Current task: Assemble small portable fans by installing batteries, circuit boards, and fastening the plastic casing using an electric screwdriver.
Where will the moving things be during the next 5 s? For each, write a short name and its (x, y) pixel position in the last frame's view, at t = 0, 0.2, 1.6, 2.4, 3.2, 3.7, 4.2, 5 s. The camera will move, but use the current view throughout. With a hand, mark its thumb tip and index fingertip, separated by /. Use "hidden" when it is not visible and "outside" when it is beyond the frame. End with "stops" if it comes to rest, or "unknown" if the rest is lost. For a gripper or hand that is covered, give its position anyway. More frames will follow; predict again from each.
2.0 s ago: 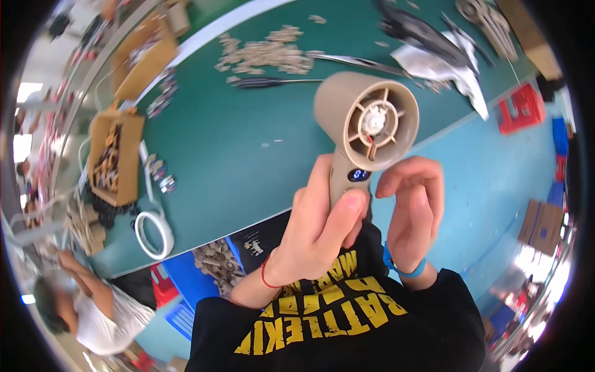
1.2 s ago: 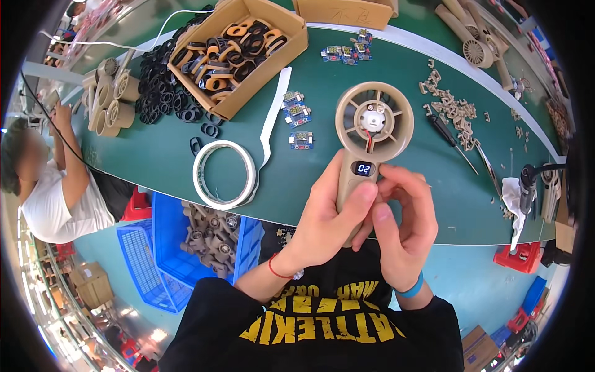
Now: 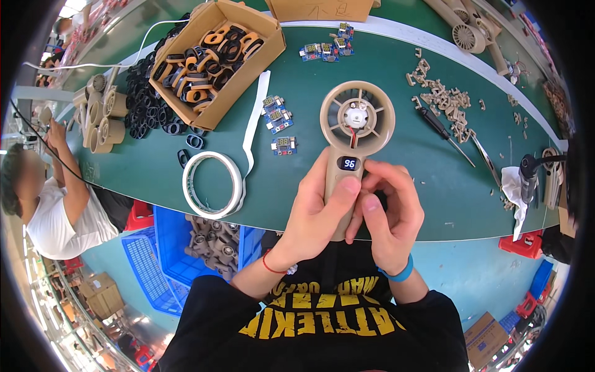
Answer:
beige portable fan body: (351, 152) (350, 150) (349, 232) (343, 205) (353, 206) (354, 208) (359, 206) (366, 203)
beige handle cover with display window: (341, 191) (340, 190) (389, 237) (464, 204) (462, 205) (466, 195) (474, 184) (471, 182)
left hand: (352, 175)/(362, 156) (351, 177)/(363, 157) (363, 261)/(358, 192) (355, 249)/(335, 167) (348, 223)/(352, 192) (350, 222)/(354, 194) unknown
right hand: (365, 197)/(366, 165) (366, 198)/(367, 166) (363, 274)/(368, 223) (487, 194)/(446, 174) (468, 188)/(448, 180) (473, 183)/(454, 181) (483, 179)/(461, 172) (478, 176)/(456, 162)

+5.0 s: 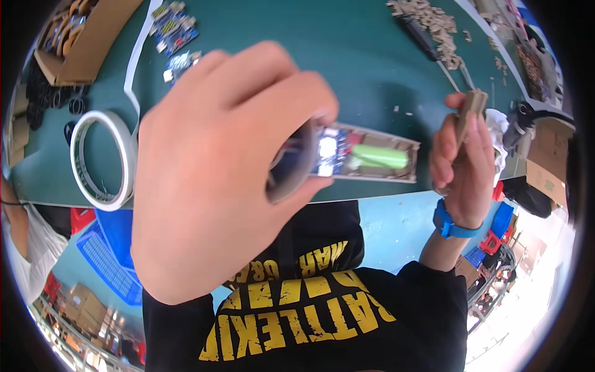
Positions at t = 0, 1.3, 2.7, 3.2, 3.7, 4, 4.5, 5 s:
beige portable fan body: (324, 152) (299, 163) (307, 160) (304, 161) stops
beige handle cover with display window: (468, 121) (461, 99) (430, 88) (423, 63) (436, 97) (405, 157) (403, 155) (381, 161)
left hand: (290, 174)/(307, 127) (282, 183)/(296, 143) (293, 188)/(307, 133) (287, 185)/(304, 136) (286, 188)/(301, 135) (286, 190)/(306, 132) (286, 193)/(309, 131) (272, 177)/(305, 116)
right hand: (478, 115)/(445, 92) (446, 98)/(448, 76) (427, 97)/(428, 74) (402, 76)/(410, 55) (396, 115)/(425, 76) (374, 211)/(404, 127) (375, 179)/(416, 129) (353, 196)/(394, 138)

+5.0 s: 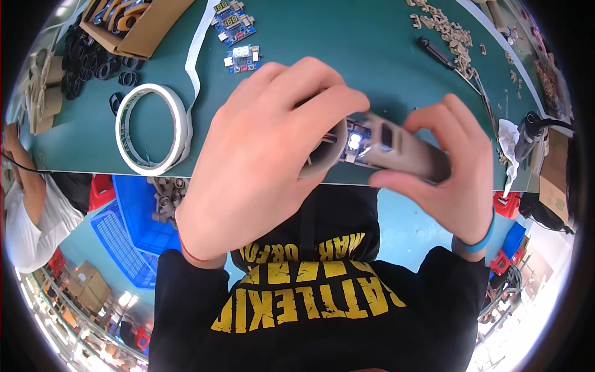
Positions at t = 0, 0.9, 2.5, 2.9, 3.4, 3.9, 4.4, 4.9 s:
beige portable fan body: (346, 141) (337, 119) (328, 154) (325, 161) (322, 147) (323, 148) (322, 159) (319, 161)
beige handle cover with display window: (407, 152) (455, 104) (397, 154) (399, 153) (378, 153) (381, 151) (380, 171) (380, 176)
left hand: (317, 156)/(353, 106) (324, 147)/(334, 96) (305, 159)/(329, 134) (307, 161)/(335, 142) (313, 165)/(337, 114) (317, 170)/(333, 125) (316, 183)/(333, 135) (317, 182)/(330, 138)
right hand: (382, 181)/(419, 133) (427, 141)/(457, 104) (386, 184)/(418, 136) (391, 184)/(424, 135) (371, 180)/(402, 140) (393, 190)/(409, 140) (413, 179)/(397, 186) (408, 186)/(386, 196)

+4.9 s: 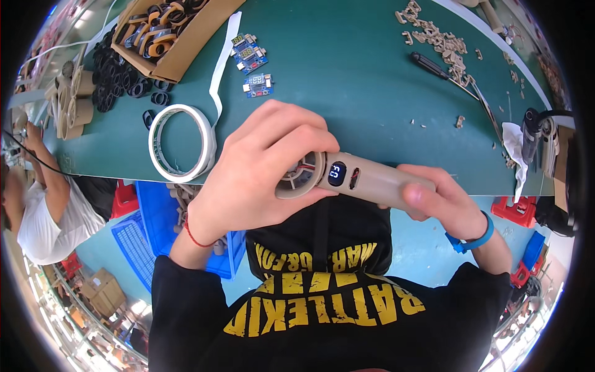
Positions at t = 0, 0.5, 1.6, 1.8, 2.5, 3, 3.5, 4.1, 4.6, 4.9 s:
beige portable fan body: (324, 171) (327, 184) (330, 166) (331, 164) (352, 147) (348, 113) (347, 108) (343, 104) stops
beige handle cover with display window: (377, 182) (377, 195) (366, 204) (364, 205) (362, 196) (343, 170) (342, 162) (338, 156) stops
small beige plastic switch cap: hidden hidden hidden hidden hidden hidden (420, 160) (396, 141) (382, 134) (382, 140)
left hand: (323, 190)/(330, 150) (331, 208)/(345, 158) (357, 215)/(303, 86) (354, 212)/(304, 83) (367, 208)/(375, 152) (349, 163)/(368, 141) (350, 154)/(367, 134) (345, 147)/(363, 133) (350, 147)/(366, 123) (350, 146)/(366, 117)
right hand: (403, 188)/(388, 201) (393, 210)/(387, 217) (367, 222)/(350, 216) (367, 222)/(347, 220) (369, 220)/(347, 201) (424, 184)/(413, 174) (401, 151)/(385, 140) (375, 147)/(382, 128) (386, 147)/(367, 112) (390, 149)/(370, 116)

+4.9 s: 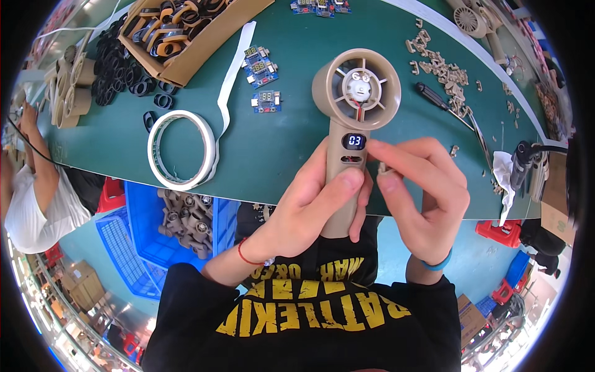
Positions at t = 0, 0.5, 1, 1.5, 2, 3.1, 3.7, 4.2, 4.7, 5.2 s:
beige portable fan body: (353, 128) (357, 129) (359, 132) (365, 144) (364, 157) (352, 151) (330, 212) (337, 204) (353, 181) (341, 182)
beige handle cover with display window: (345, 179) (349, 179) (352, 182) (353, 190) (346, 196) (339, 193) (371, 213) (382, 204) (399, 96) (405, 99)
black electric screwdriver: (522, 162) (522, 162) (522, 162) (522, 162) (522, 162) (522, 162) (522, 162) (522, 162) (522, 162) (520, 150)
small beige plastic switch cap: (384, 168) (372, 167) (362, 165) (364, 178) (353, 192) hidden hidden hidden hidden hidden
left hand: (355, 171)/(370, 143) (359, 174)/(372, 146) (368, 184)/(376, 146) (367, 192)/(373, 152) (360, 205)/(368, 152) (346, 186)/(362, 156) (349, 241)/(344, 172) (355, 245)/(349, 180) (342, 200)/(355, 155) (328, 196)/(349, 165)
right hand: (390, 176)/(377, 145) (381, 174)/(379, 152) (377, 189)/(369, 167) (371, 190)/(379, 168) (357, 202)/(358, 152) (349, 202)/(351, 144) (356, 220)/(368, 173) (362, 230)/(378, 178) (390, 117)/(400, 78) (513, 164)/(525, 151)

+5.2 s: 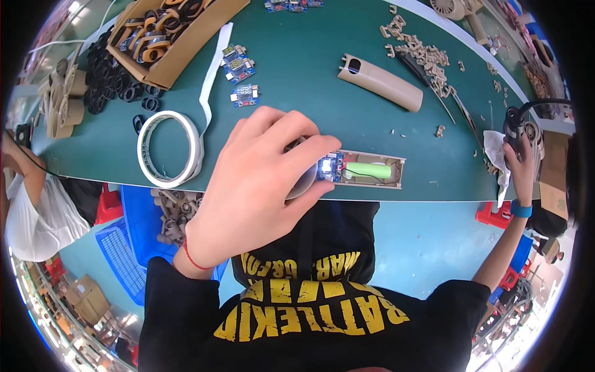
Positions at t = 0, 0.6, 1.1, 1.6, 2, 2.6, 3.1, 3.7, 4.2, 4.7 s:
beige portable fan body: (325, 167) (342, 153) (342, 153) (341, 153) (343, 152) (348, 153) (349, 150) (360, 143) (354, 159) (342, 159)
black electric screwdriver: (512, 130) (467, 146) (462, 138) (465, 142) (467, 148) (463, 164) (519, 125) (548, 166) (517, 93) (512, 109)
left hand: (315, 183)/(332, 150) (334, 169)/(342, 136) (333, 167)/(338, 135) (335, 169)/(338, 138) (334, 169)/(342, 136) (338, 167)/(343, 136) (340, 167)/(355, 99) (352, 158)/(354, 119) (328, 172)/(353, 144) (334, 172)/(348, 141)

